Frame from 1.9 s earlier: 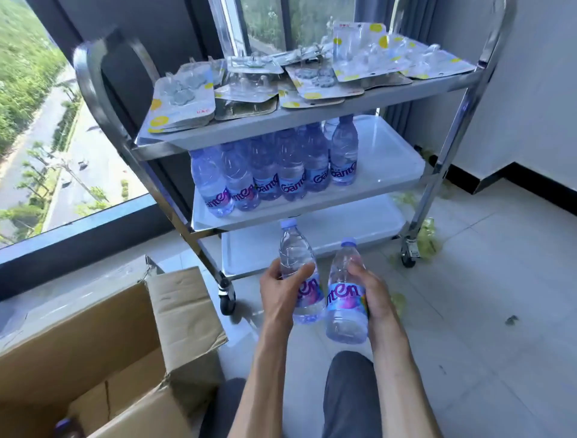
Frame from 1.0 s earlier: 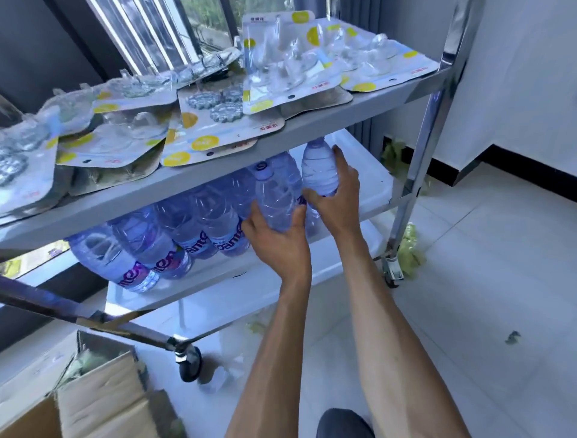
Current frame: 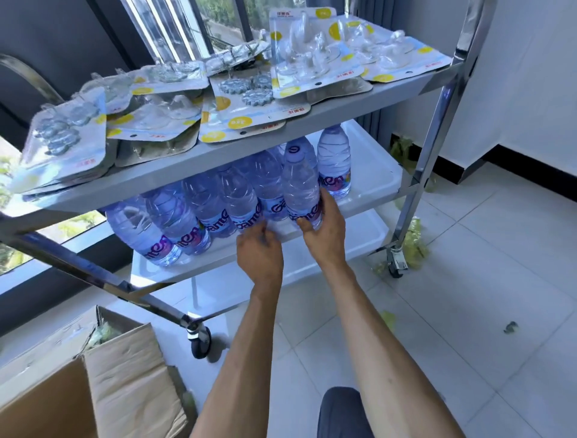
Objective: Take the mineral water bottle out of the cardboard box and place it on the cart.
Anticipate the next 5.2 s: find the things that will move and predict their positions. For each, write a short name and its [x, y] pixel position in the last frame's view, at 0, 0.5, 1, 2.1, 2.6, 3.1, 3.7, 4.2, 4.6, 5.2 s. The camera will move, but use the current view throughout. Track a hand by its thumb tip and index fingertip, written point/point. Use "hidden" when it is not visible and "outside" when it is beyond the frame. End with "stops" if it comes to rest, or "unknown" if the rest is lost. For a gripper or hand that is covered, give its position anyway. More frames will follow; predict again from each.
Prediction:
clear water bottle with blue label: [301, 185] [303, 177] [303, 177] [301, 183] [301, 182] [301, 179] [328, 166] [318, 169] [312, 170] [302, 171]
clear water bottle with blue label: [334, 162] [334, 162] [334, 162] [348, 144] [347, 150] stops
left hand: [263, 230]/[267, 227] [267, 257]/[271, 238] [269, 259]/[272, 238] stops
right hand: [297, 218]/[317, 188] [291, 210]/[319, 185] [293, 202]/[315, 180] [343, 165]/[366, 151] [317, 171]/[311, 162] [298, 197]/[312, 175] [310, 189]/[343, 165] [304, 189]/[330, 165] [300, 193]/[322, 170] [291, 194]/[312, 172]

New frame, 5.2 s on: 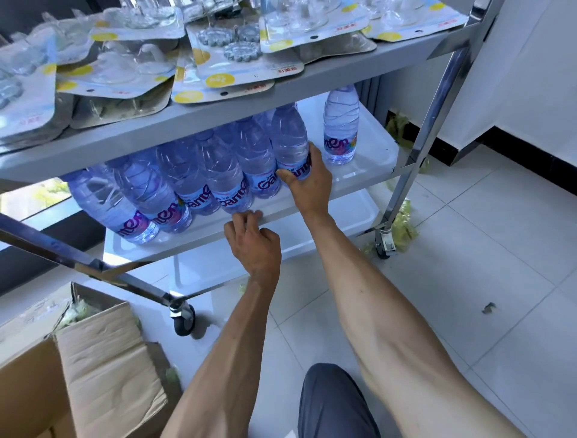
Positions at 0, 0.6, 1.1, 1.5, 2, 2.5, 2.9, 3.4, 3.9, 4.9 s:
clear water bottle with blue label: [341, 125] [339, 123] [321, 125] [314, 126] stops
clear water bottle with blue label: hidden hidden hidden outside outside outside outside outside [37, 428] [131, 382]
left hand: [258, 238]/[258, 216] [258, 238]/[257, 216] [259, 238]/[258, 215] [245, 239]/[251, 221] outside/[5, 353] outside outside outside [15, 427]/outside [116, 416]/[128, 393]
right hand: [279, 170]/[303, 145] [325, 164]/[359, 147] [315, 152]/[337, 136] [301, 202]/[318, 182] [103, 316]/[93, 310] outside/[30, 431] outside/[89, 425] [92, 427]/[100, 408] [50, 422]/[45, 403] [57, 349]/[101, 333]

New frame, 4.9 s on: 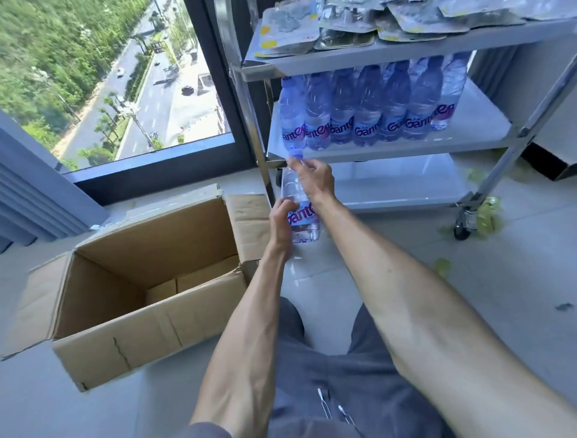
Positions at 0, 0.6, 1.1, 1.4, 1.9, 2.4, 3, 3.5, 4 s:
clear water bottle with blue label: [300, 202] [417, 170] [462, 111] [456, 98] [454, 101] stops
left hand: [300, 206]/[300, 206] [403, 168]/[404, 192] [414, 135]/[411, 135] [410, 146]/[409, 144] [410, 143]/[405, 143] [409, 147]/[406, 147] [409, 148]/[406, 145] [406, 147]/[406, 148] [347, 177]/[342, 164]
right hand: [287, 156]/[295, 167] [403, 157]/[427, 169] [445, 115]/[466, 121] [438, 107]/[457, 109] [433, 125]/[466, 109] [432, 123]/[459, 109] [432, 121]/[458, 107] [434, 148]/[451, 132] [390, 175]/[397, 166]

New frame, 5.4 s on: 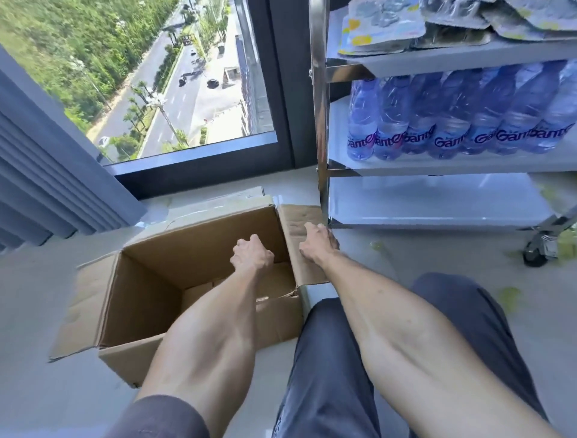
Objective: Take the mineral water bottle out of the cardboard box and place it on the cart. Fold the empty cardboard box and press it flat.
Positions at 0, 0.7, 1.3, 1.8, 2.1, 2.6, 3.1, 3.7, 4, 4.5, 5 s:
left hand: [262, 252]/[255, 245] [298, 221]/[282, 217] [222, 175]/[207, 182] [74, 251]/[67, 261] outside outside unknown
right hand: [307, 241]/[307, 229] [337, 218]/[336, 208] [294, 152]/[303, 147] [141, 208]/[155, 198] [126, 347]/[125, 328] outside outside outside outside outside outside

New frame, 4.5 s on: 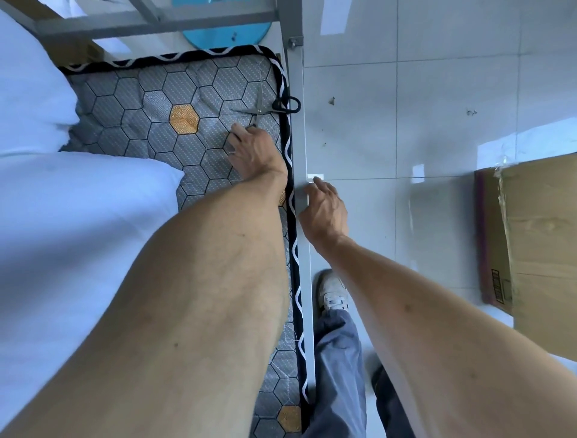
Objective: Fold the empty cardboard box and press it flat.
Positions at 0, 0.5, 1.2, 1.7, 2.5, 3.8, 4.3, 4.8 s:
large open cardboard box: [532, 244] [532, 244] [532, 244] [532, 244] [505, 254] [492, 252] [481, 238] [487, 231]
black-handled scissors: [261, 111] [288, 114] [511, 187] outside outside outside outside outside
left hand: [254, 147]/[244, 133] [295, 152]/[282, 147] [486, 163]/[484, 171] outside outside outside outside outside
right hand: [318, 204]/[308, 192] [359, 213]/[351, 198] [543, 223]/[576, 202] outside outside outside outside outside

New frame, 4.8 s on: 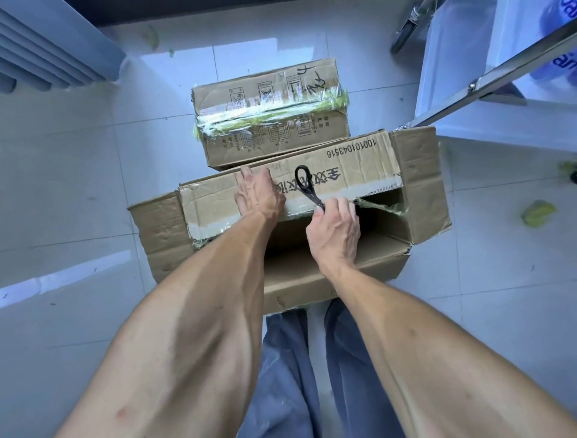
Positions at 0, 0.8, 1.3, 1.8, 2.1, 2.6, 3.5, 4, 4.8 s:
large open cardboard box: [293, 221] [285, 221] [285, 216] [287, 219] [286, 214] [285, 219] [303, 267] [308, 272] [314, 293]
black-handled scissors: [316, 200] [367, 189] [382, 185] [377, 175] [363, 181] [349, 175] [336, 220] [335, 244] [381, 257]
left hand: [264, 187]/[268, 186] [341, 207]/[331, 207] [333, 197]/[333, 204] [296, 197]/[312, 229] [306, 221]/[305, 230] [276, 176]/[265, 151] [268, 256]/[263, 253] [256, 293]/[242, 291] [232, 295]/[214, 313]
right hand: [321, 210]/[324, 212] [359, 195]/[372, 196] [376, 186]/[381, 193] [379, 181]/[387, 183] [368, 192]/[368, 191] [351, 189]/[349, 192] [331, 234]/[343, 229] [339, 251]/[349, 251] [388, 269]/[393, 275]

